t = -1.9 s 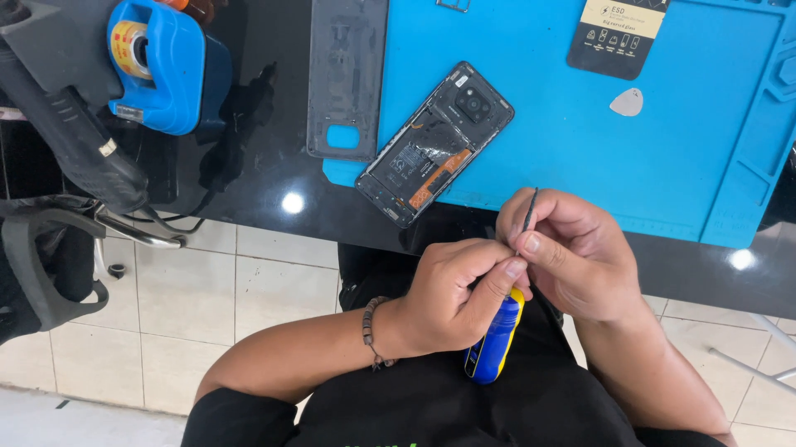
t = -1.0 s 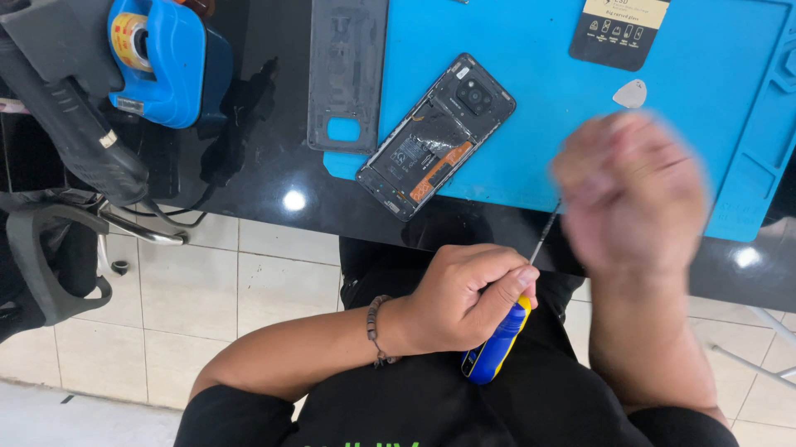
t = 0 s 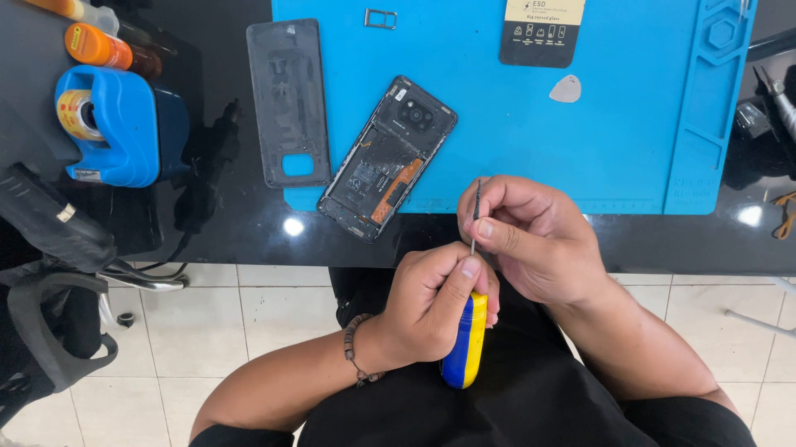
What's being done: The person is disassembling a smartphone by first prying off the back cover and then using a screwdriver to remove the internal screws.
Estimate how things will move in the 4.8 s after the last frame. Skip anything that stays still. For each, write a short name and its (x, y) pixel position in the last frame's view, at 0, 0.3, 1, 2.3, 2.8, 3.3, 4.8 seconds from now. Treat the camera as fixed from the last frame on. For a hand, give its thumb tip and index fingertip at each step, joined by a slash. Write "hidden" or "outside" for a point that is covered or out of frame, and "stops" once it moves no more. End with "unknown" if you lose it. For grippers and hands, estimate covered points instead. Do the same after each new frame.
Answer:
blue and yellow electric screwdriver: (466, 330) (464, 333) (461, 337) (465, 343) (458, 349) (455, 354) (454, 284)
left hand: (476, 262)/(483, 294) (477, 268)/(482, 300) (468, 273)/(478, 305) (477, 283)/(487, 318) (471, 287)/(477, 320) (470, 292)/(478, 326) (442, 219)/(479, 240)
right hand: (476, 226)/(484, 230) (475, 226)/(483, 229) (472, 241)/(477, 238) (477, 233)/(478, 233) (470, 222)/(470, 224) (474, 218)/(469, 216) (533, 290)/(508, 203)

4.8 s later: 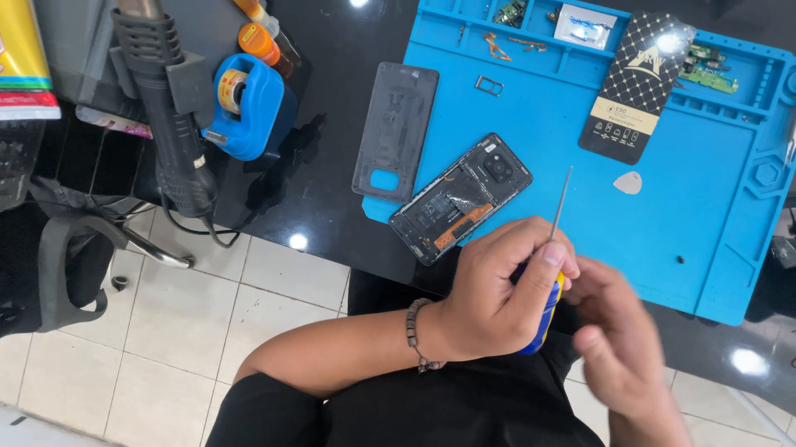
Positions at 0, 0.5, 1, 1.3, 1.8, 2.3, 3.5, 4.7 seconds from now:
black smartphone with exposed internals: (461, 199) (466, 197) (469, 192) (475, 194) (460, 184) (441, 194) (444, 201) (480, 227)
blue and yellow electric screwdriver: (542, 304) (628, 218) (629, 172) (620, 174) (603, 186) (597, 196) (598, 195) (622, 197)
left hand: (553, 245)/(567, 275) (474, 229)/(448, 164) (479, 229)/(459, 149) (485, 230)/(474, 180) (462, 186)/(449, 164) (447, 196)/(438, 160) (430, 206)/(432, 165) (471, 234)/(478, 192)
right hand: (589, 338)/(571, 260) (640, 235)/(586, 198) (627, 159)/(602, 150) (620, 162)/(595, 145) (590, 183)/(577, 167) (601, 182)/(557, 173) (581, 212)/(585, 173) (612, 208)/(600, 172)

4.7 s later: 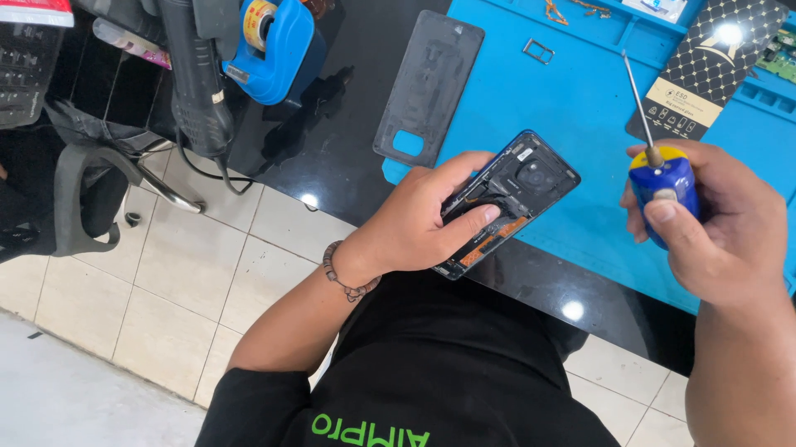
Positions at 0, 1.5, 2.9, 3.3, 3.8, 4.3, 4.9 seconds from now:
black smartphone with exposed internals: (500, 205) (443, 174) (458, 196) (446, 199) (445, 203) (453, 207) (464, 212)
blue and yellow electric screwdriver: (663, 189) (582, 207) (614, 200) (609, 203) (605, 204) (598, 204) (592, 203)
left hand: (492, 210)/(506, 165) (453, 159)/(411, 86) (468, 187)/(458, 118) (452, 194)/(456, 126) (454, 200)/(465, 136) (463, 204)/(478, 144) (474, 212)/(491, 151)
right hand: (651, 199)/(642, 159) (567, 223)/(561, 188) (603, 211)/(606, 180) (599, 213)/(604, 180) (595, 214)/(600, 183) (587, 216)/(594, 183) (583, 215)/(590, 182)

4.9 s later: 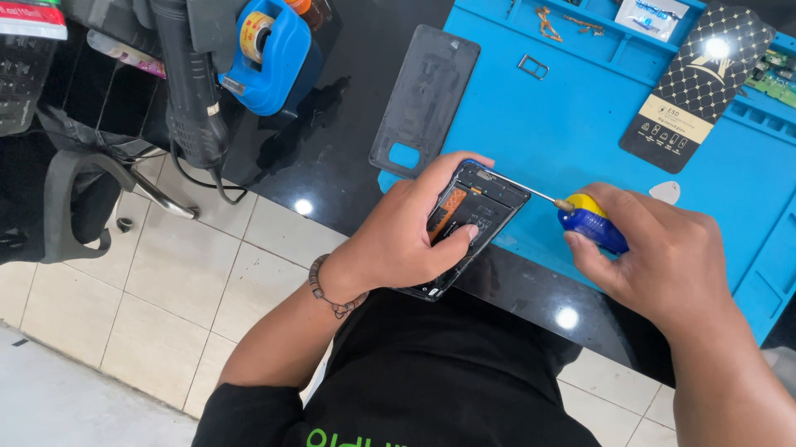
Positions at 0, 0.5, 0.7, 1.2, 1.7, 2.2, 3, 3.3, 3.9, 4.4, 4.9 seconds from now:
black smartphone with exposed internals: (463, 228) (464, 232) (486, 251) (529, 167) (442, 136) (389, 131) (393, 131) (386, 128) (392, 133) (407, 139) (415, 141)
blue and yellow electric screwdriver: (588, 220) (601, 219) (610, 210) (651, 206) (602, 214) (583, 220) (592, 226) (590, 227) stops
left hand: (472, 229)/(489, 169) (477, 235)/(505, 174) (503, 257)/(540, 188) (375, 150)/(482, 129) (453, 173)/(416, 105) (422, 165)/(395, 116) (423, 169)/(388, 115) (417, 165)/(385, 115) (423, 172)/(396, 121) (437, 180)/(417, 129) (444, 183)/(425, 132)
right hand: (579, 231)/(587, 199) (586, 230)/(584, 197) (584, 235)/(589, 189) (601, 211)/(627, 183) (589, 223)/(584, 195) (575, 232)/(563, 196) (585, 239)/(576, 206) (584, 240)/(576, 206) (582, 237)/(578, 205) stops

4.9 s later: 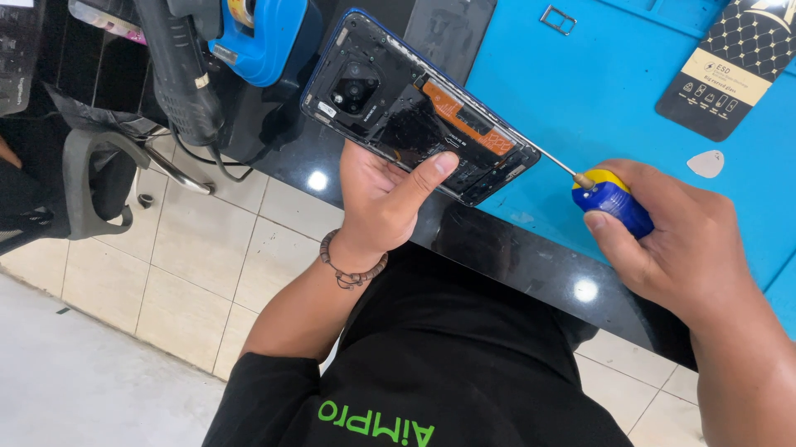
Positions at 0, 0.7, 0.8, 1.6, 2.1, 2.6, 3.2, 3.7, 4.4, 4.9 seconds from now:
black smartphone with exposed internals: (418, 108) (429, 118) (431, 119) (452, 130) (461, 137) (471, 147) (487, 164) (492, 171) (496, 180) (493, 186)
blue and yellow electric screwdriver: (609, 201) (607, 202) (608, 202) (608, 201) (607, 201) (609, 200) (614, 195) (615, 192) (619, 187) (624, 183)
left hand: (451, 156)/(428, 98) (462, 165)/(445, 108) (462, 167)/(440, 103) (483, 179)/(476, 127) (489, 184)/(488, 142) (499, 193)/(500, 150) (506, 211)/(509, 168) (509, 213)/(515, 167) (508, 219)/(514, 175) (497, 218)/(504, 158)
right hand: (598, 215)/(598, 179) (595, 214)/(597, 178) (596, 215)/(596, 179) (594, 212)/(596, 178) (594, 212)/(595, 176) (598, 210)/(593, 178) (600, 205)/(601, 174) (604, 202)/(600, 169) (609, 199)/(606, 163) (610, 194)/(615, 155)

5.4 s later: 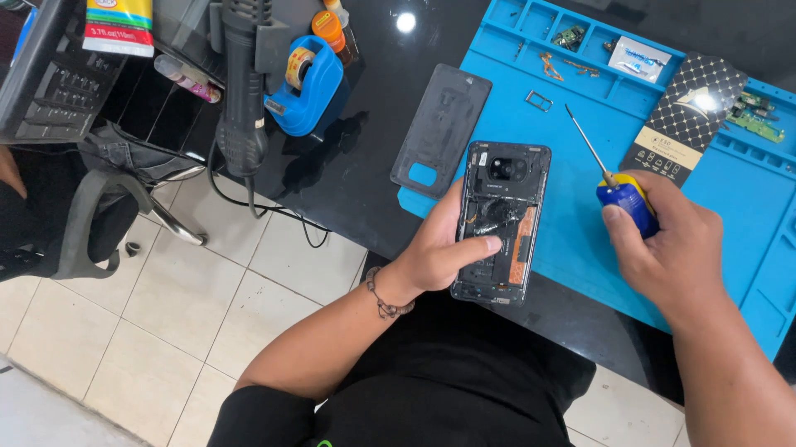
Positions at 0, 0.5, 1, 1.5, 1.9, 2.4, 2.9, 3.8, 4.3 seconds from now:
black smartphone with exposed internals: (501, 223) (508, 232) (512, 240) (525, 242) stops
blue and yellow electric screwdriver: (626, 204) (616, 204) (662, 210) (611, 251) stops
left hand: (497, 234)/(505, 174) (512, 239)/(518, 192) (516, 251)/(521, 205) (527, 254)/(538, 214) stops
right hand: (612, 211)/(620, 181) (601, 214)/(613, 183) (640, 228)/(661, 180) (596, 268)/(617, 226) (592, 262)/(608, 234) (593, 256)/(610, 229) stops

